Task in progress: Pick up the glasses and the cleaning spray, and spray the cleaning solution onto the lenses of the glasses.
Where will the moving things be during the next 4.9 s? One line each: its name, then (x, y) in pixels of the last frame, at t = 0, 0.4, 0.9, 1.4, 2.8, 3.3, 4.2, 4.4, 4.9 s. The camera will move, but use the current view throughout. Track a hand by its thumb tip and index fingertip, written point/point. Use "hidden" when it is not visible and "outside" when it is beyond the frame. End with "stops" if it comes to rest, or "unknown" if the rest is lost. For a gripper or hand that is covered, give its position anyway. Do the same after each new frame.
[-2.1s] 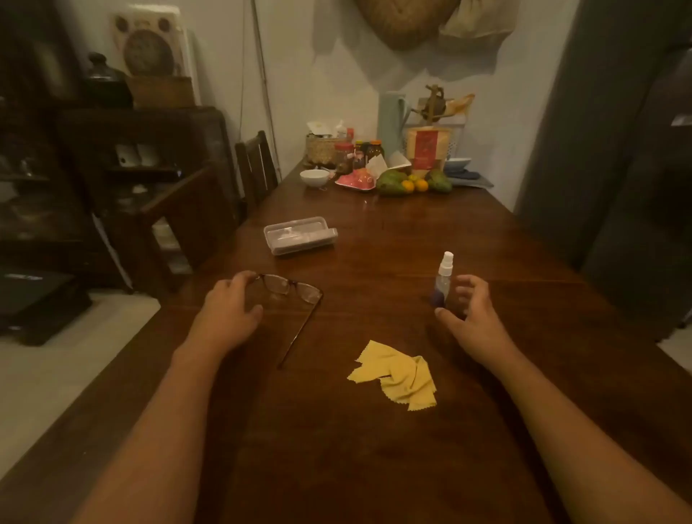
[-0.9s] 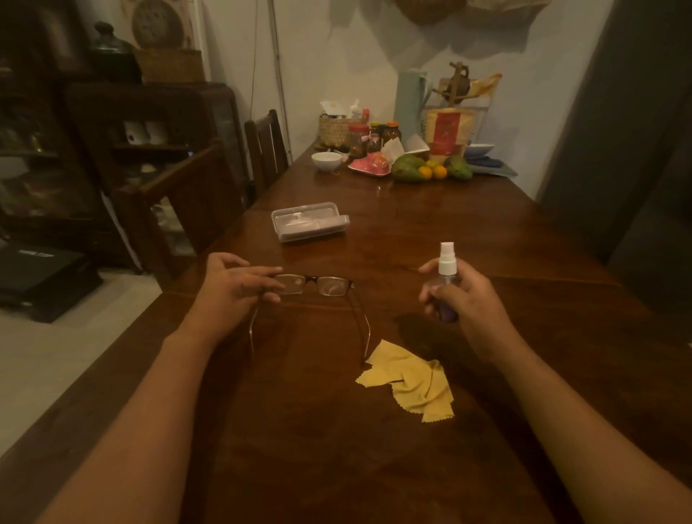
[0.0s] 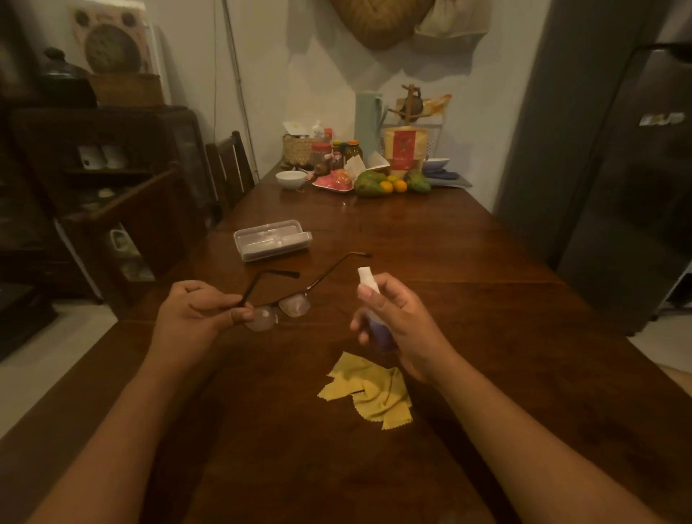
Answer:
dark-framed glasses: (277, 306) (296, 295) (323, 296) (336, 302) (337, 297) (335, 296) (302, 315) (300, 312) (291, 312)
small spray bottle: (374, 309) (372, 317) (383, 313) (383, 308) (351, 325) (344, 327) (380, 319) stops
left hand: (252, 315)/(250, 301) (262, 312)/(269, 296) (297, 319)/(293, 315) (313, 327)/(313, 317) (317, 328)/(313, 318) (312, 328)/(308, 318) (298, 337)/(302, 316) (253, 314)/(295, 282) (276, 326)/(294, 311)
right hand: (359, 283)/(353, 289) (364, 274)/(349, 322) (369, 273)/(370, 322) (379, 277)/(385, 313) (340, 298)/(352, 335) (336, 304)/(338, 337) (365, 280)/(374, 331) (366, 283)/(371, 331) (363, 285)/(368, 332)

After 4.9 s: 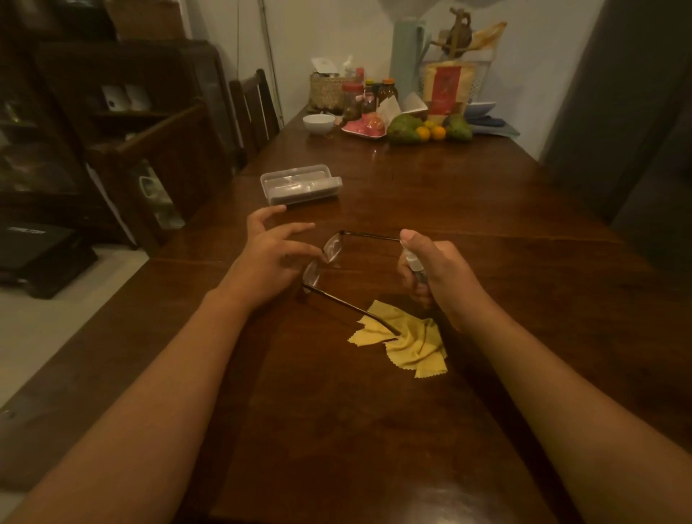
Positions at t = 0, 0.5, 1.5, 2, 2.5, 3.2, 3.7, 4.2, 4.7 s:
dark-framed glasses: (321, 257) (314, 257) (313, 250) (346, 255) (352, 261) (347, 257) (336, 257) (327, 260) (343, 256)
small spray bottle: (417, 269) (416, 267) (399, 275) (395, 268) (399, 261) (396, 263) (408, 263) (373, 281) (368, 277)
left hand: (305, 270)/(323, 256) (300, 264)/(321, 254) (315, 251)/(313, 240) (348, 260)/(354, 252) (357, 268)/(360, 263) (353, 262)/(354, 256) (338, 262)/(354, 254) (327, 257)/(333, 249) (341, 250)/(350, 239)
right hand: (404, 227)/(405, 278) (402, 224)/(403, 279) (383, 240)/(391, 290) (386, 231)/(395, 285) (394, 228)/(397, 276) (383, 229)/(392, 279) (397, 229)/(405, 278) (357, 247)/(373, 298) (347, 248)/(368, 293)

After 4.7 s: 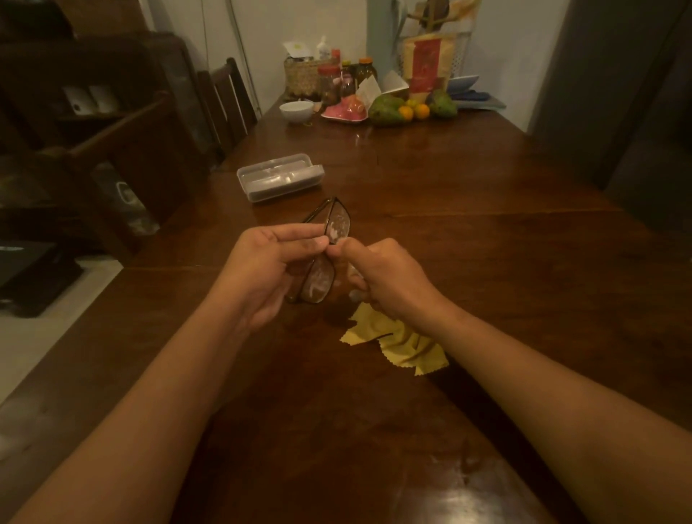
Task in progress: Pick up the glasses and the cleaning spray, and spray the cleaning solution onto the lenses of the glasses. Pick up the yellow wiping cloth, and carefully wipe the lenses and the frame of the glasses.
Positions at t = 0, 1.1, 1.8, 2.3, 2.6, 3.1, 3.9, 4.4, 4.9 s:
dark-framed glasses: (327, 250) (314, 245) (315, 259) (305, 263) (299, 267) (286, 224) (306, 242) (308, 237) (306, 234)
small spray bottle: (354, 271) (415, 241) (440, 226) (441, 201) stops
yellow wiping cloth: (399, 340) (399, 340) (399, 340) (399, 340) (399, 340) (405, 341) (371, 261) (341, 253) (339, 260)
left hand: (324, 244)/(333, 230) (310, 235)/(314, 219) (310, 259)/(315, 226) (308, 270)/(307, 260) (302, 279)/(294, 275) (287, 233)/(287, 216) (311, 252)/(310, 246) (314, 240)/(319, 232) (310, 237)/(313, 229)
right hand: (330, 240)/(357, 287) (396, 213)/(399, 241) (420, 222)/(417, 212) (444, 210)/(470, 152) (385, 242)/(369, 231) (368, 311)/(364, 304) (392, 205)/(384, 206) (358, 244)/(336, 208) (357, 265)/(334, 220)

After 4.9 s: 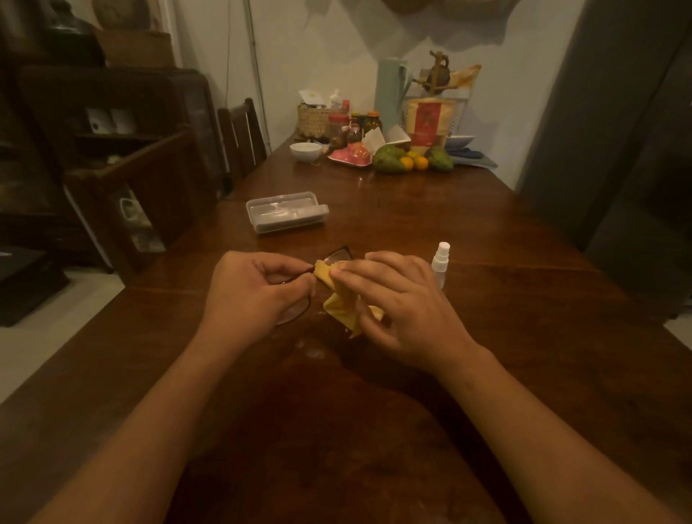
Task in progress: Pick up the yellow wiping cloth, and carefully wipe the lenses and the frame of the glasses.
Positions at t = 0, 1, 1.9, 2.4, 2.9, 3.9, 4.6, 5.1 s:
dark-framed glasses: (314, 272) (320, 276) (321, 278) (317, 275) (320, 274) (322, 274) (328, 276) (320, 271)
yellow wiping cloth: (343, 299) (348, 300) (346, 301) (345, 309) (356, 305) (346, 299) (362, 303) (351, 300)
right hand: (357, 304)/(339, 261) (355, 299)/(348, 253) (355, 291)/(344, 259) (354, 297)/(342, 268) (374, 283)/(359, 259) (353, 289)/(348, 247) (383, 272)/(374, 246) (363, 290)/(349, 261)

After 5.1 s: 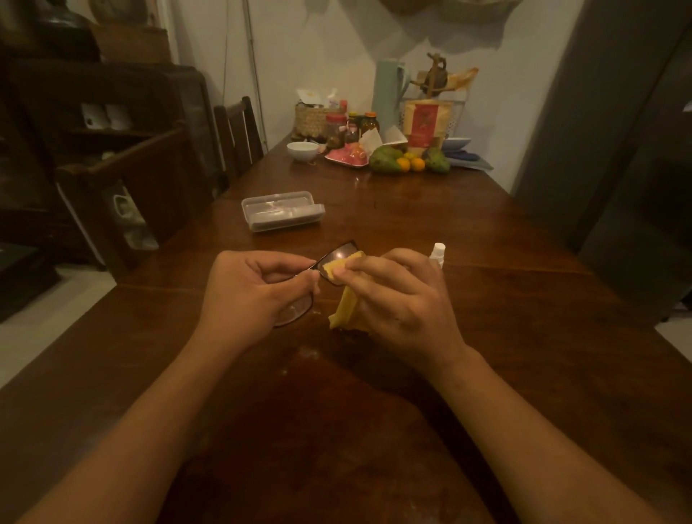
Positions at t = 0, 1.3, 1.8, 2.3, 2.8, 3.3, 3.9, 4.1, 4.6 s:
dark-framed glasses: (315, 270) (315, 270) (317, 271) (318, 273) (313, 270) (313, 268) (317, 270) (319, 275) (323, 300)
yellow wiping cloth: (346, 299) (357, 303) (356, 300) (347, 302) (348, 303) (360, 305) stops
left hand: (317, 271)/(322, 261) (315, 273)/(319, 262) (317, 273)/(322, 264) (320, 275)/(323, 265) (312, 270)/(317, 261) (314, 269)/(319, 262) (317, 272)/(324, 258) (317, 277)/(324, 272) (327, 299)/(328, 288)
right hand: (357, 290)/(344, 260) (370, 282)/(360, 265) (374, 276)/(360, 248) (358, 284)/(345, 250) (354, 296)/(339, 267) (373, 277)/(360, 251) (365, 279)/(354, 249) (365, 283)/(353, 257) (369, 279)/(356, 257)

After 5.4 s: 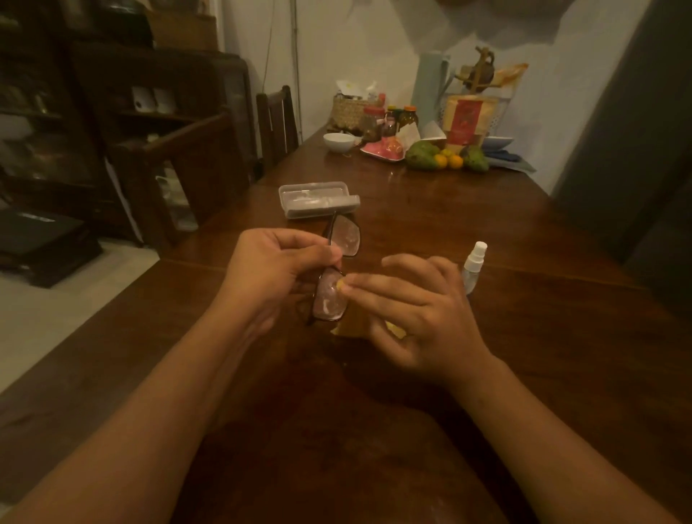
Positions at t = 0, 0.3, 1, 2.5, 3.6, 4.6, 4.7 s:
yellow wiping cloth: (356, 321) (336, 333) (348, 318) (332, 305) (329, 327) (341, 334) (342, 327)
left hand: (345, 251)/(340, 248) (343, 251)/(338, 252) (347, 259)/(342, 260) stops
right hand: (368, 310)/(348, 277) (349, 329)/(324, 295) (354, 315)/(334, 279) (348, 307)/(337, 285) (344, 333)/(321, 301) (355, 327)/(334, 302) (356, 321)/(335, 287)

